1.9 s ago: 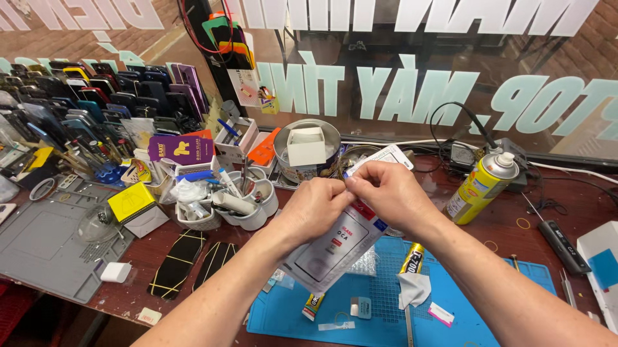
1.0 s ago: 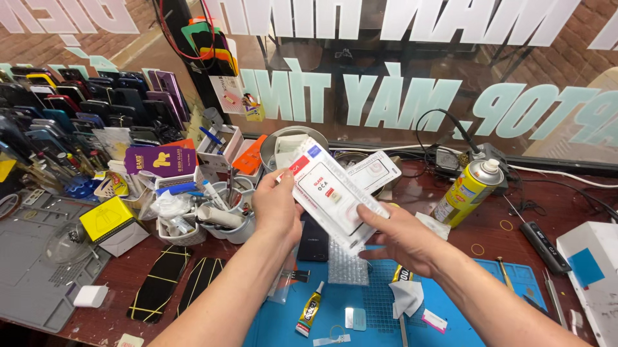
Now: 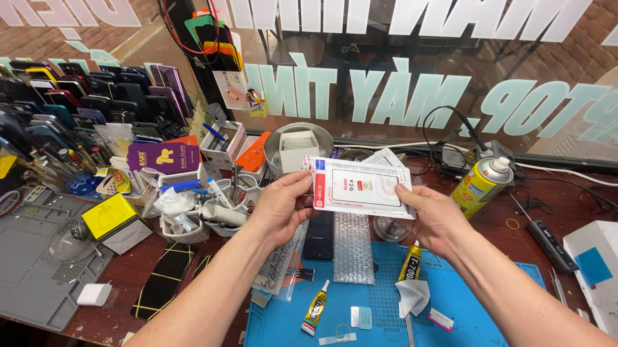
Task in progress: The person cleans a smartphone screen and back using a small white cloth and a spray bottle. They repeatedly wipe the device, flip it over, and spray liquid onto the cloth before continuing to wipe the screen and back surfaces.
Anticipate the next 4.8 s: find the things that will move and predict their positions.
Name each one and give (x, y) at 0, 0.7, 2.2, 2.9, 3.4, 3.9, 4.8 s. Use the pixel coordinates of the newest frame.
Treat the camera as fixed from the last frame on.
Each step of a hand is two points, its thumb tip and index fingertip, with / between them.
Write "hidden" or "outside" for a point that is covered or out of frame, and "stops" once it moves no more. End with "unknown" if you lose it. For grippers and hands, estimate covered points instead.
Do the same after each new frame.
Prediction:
white and red Glass OCA packet: (363, 188) (359, 188) (375, 170) (380, 171) stops
clear black-edged screen glass: hidden hidden (305, 173) (339, 184) (355, 182) (342, 182) (320, 176)
left hand: (309, 176)/(319, 171) (316, 185)/(319, 183) (264, 175)/(265, 171) (279, 156)/(300, 160) (324, 174)/(333, 167) (285, 159)/(300, 162) (292, 162)/(300, 156)
right hand: (400, 186)/(398, 192) (399, 181)/(398, 191) (392, 167)/(403, 137) (369, 178)/(357, 173) (386, 192)/(371, 191) (372, 197)/(357, 192) (359, 199)/(347, 199)

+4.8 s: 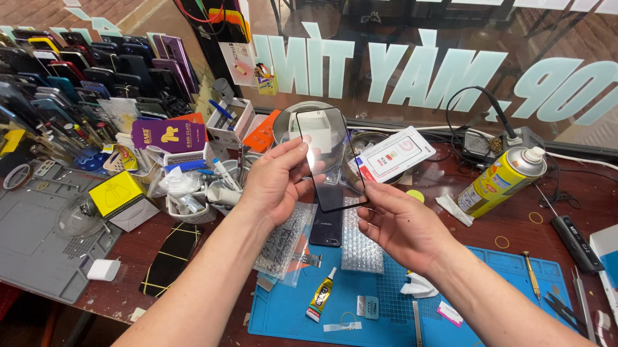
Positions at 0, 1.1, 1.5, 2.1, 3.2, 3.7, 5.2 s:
clear black-edged screen glass: (331, 160) (334, 163) (332, 164) (323, 174) (348, 174) (423, 193) outside
left hand: (301, 144)/(310, 138) (306, 146)/(310, 138) (303, 150)/(307, 143) (296, 151)/(338, 152) (325, 142)/(367, 150) (407, 155)/(438, 168) outside
right hand: (373, 187)/(359, 186) (366, 196)/(357, 192) (366, 197)/(356, 193) (333, 207)/(339, 181) (334, 239)/(351, 191) (410, 262)/(443, 207) outside

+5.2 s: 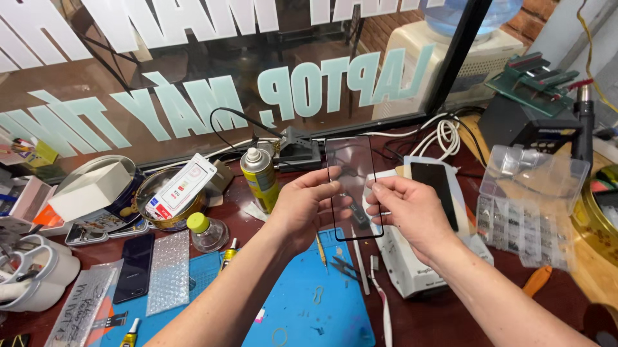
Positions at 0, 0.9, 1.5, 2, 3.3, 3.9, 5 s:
clear black-edged screen glass: (353, 188) (402, 207) (395, 196) (407, 163) (350, 191) (355, 180) (372, 186)
black phone display with copper back: (434, 193) (418, 196) (433, 184) (431, 157) (405, 155) (388, 170) (384, 177)
left hand: (336, 184)/(340, 169) (398, 166)/(401, 184) (418, 175)/(406, 180) (451, 160)/(400, 135) (302, 150)/(343, 149) (302, 155)/(358, 140) (332, 162)/(365, 146)
right hand: (379, 188)/(369, 189) (428, 177)/(428, 170) (447, 155)/(446, 154) (433, 128)/(428, 122) (409, 180)/(397, 144) (401, 207)/(390, 160) (407, 212)/(393, 160)

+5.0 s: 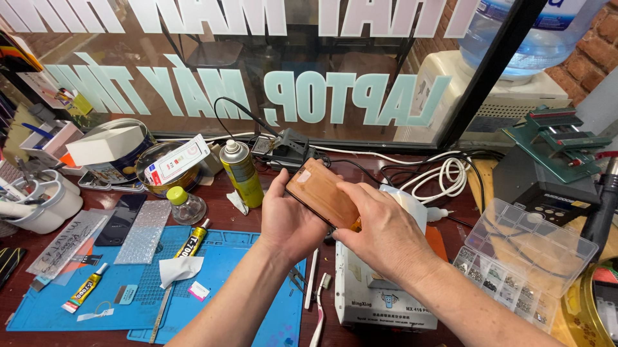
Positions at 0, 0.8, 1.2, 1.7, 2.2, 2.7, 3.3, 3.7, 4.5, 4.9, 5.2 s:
clear black-edged screen glass: (319, 201) (324, 201) (330, 199) (333, 201) (334, 200) (333, 200) (336, 201) stops
black phone display with copper back: (325, 196) (330, 195) (337, 194) (340, 197) stops
left hand: (285, 169)/(323, 161) (281, 168)/(329, 165) (334, 197)/(338, 182) (325, 193)/(331, 182) (325, 193)/(329, 182) (329, 195)/(331, 182) (331, 201)/(332, 186) (329, 200)/(332, 186) (328, 198)/(330, 182) (327, 197)/(328, 183) (319, 193)/(322, 180)
right hand: (335, 237)/(338, 181) (343, 238)/(341, 181) (354, 234)/(347, 178) (355, 235)/(347, 178) (356, 235)/(350, 177) (356, 233)/(353, 178) (357, 237)/(348, 179) (358, 234)/(351, 176) (357, 232)/(353, 171) (356, 236)/(351, 174) (367, 200)/(375, 161)

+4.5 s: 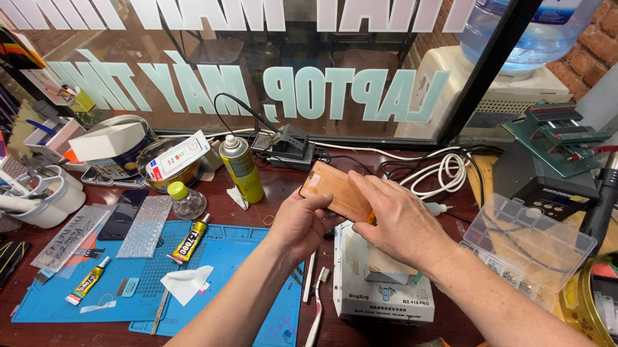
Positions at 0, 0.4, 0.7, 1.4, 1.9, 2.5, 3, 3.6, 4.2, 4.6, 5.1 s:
clear black-edged screen glass: (334, 197) (334, 197) (337, 197) (340, 204) (345, 201) (326, 202) (281, 203) (243, 254) (243, 260) stops
black phone display with copper back: (340, 193) (339, 193) (341, 194) (347, 193) (372, 194) (413, 181) (419, 182) (407, 187) (410, 169) (370, 179) (398, 212)
left hand: (328, 195)/(330, 180) (326, 195)/(327, 181) (319, 191)/(321, 178) (325, 188)/(326, 177) (325, 187)/(332, 182) (307, 190)/(311, 179) (277, 194)/(274, 181) (237, 239)/(245, 238) (271, 221)/(265, 216) (377, 173)/(388, 181) (378, 189)/(389, 199)
right hand: (357, 229)/(353, 168) (355, 233)/(351, 171) (366, 197)/(374, 158) (359, 207)/(371, 175) (390, 195)/(389, 190) (428, 187)/(416, 186) (433, 185)/(424, 182) (422, 194)/(414, 185) (422, 188)/(424, 181) (378, 210)/(383, 193) (416, 208)/(411, 205)

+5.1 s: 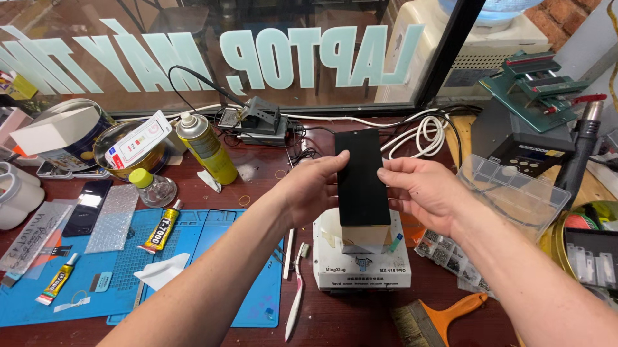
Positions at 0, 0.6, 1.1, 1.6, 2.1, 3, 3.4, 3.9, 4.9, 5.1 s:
black phone display with copper back: (362, 178) (365, 189) (356, 190) stops
small white cloth: (161, 272) (161, 272) (161, 272) (168, 267) (217, 203) (319, 182) (343, 178) (328, 183) (301, 148) (428, 196)
left hand: (344, 156)/(357, 166) (322, 197)/(323, 195) (263, 209)/(263, 208) (153, 262)/(159, 258) (231, 201)/(238, 195) (315, 172)/(315, 175) (314, 167)/(321, 169) (320, 182)/(317, 183) (341, 145)/(340, 147) (451, 182)/(460, 166)
right hand: (385, 172)/(380, 170) (381, 189)/(385, 184) (370, 170)/(370, 172) (291, 176)/(288, 163) (249, 200)/(245, 197) (339, 170)/(330, 170) (348, 171)/(340, 159) (320, 177)/(316, 174) (342, 151)/(343, 151) (475, 179)/(457, 193)

